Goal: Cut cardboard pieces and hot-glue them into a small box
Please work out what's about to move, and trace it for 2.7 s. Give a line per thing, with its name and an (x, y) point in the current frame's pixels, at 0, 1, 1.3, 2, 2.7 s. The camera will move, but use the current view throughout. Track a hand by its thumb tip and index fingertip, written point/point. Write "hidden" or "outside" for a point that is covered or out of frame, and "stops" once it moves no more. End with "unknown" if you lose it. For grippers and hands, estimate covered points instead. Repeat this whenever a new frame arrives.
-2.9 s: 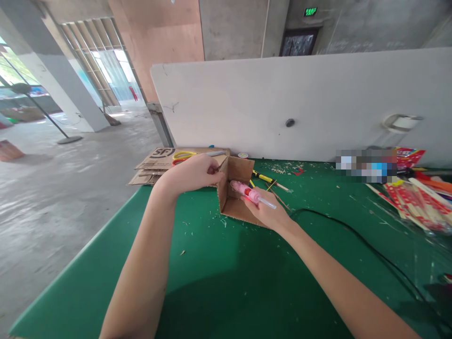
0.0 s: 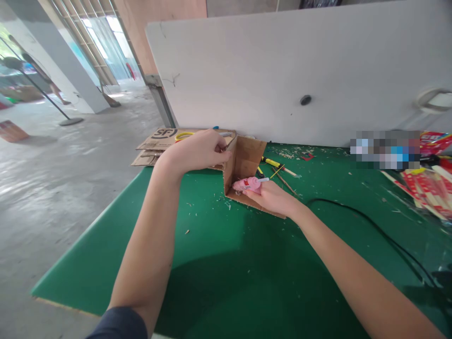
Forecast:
pink hot glue gun: (249, 185) (249, 185) (246, 189) (293, 167) (318, 136)
partly built cardboard box: (241, 176) (240, 176) (240, 177) (238, 179) (233, 183)
right hand: (247, 191)/(235, 189) (247, 191)/(236, 190) (243, 197)/(237, 195) (287, 177)/(286, 186) (320, 136)/(299, 146)

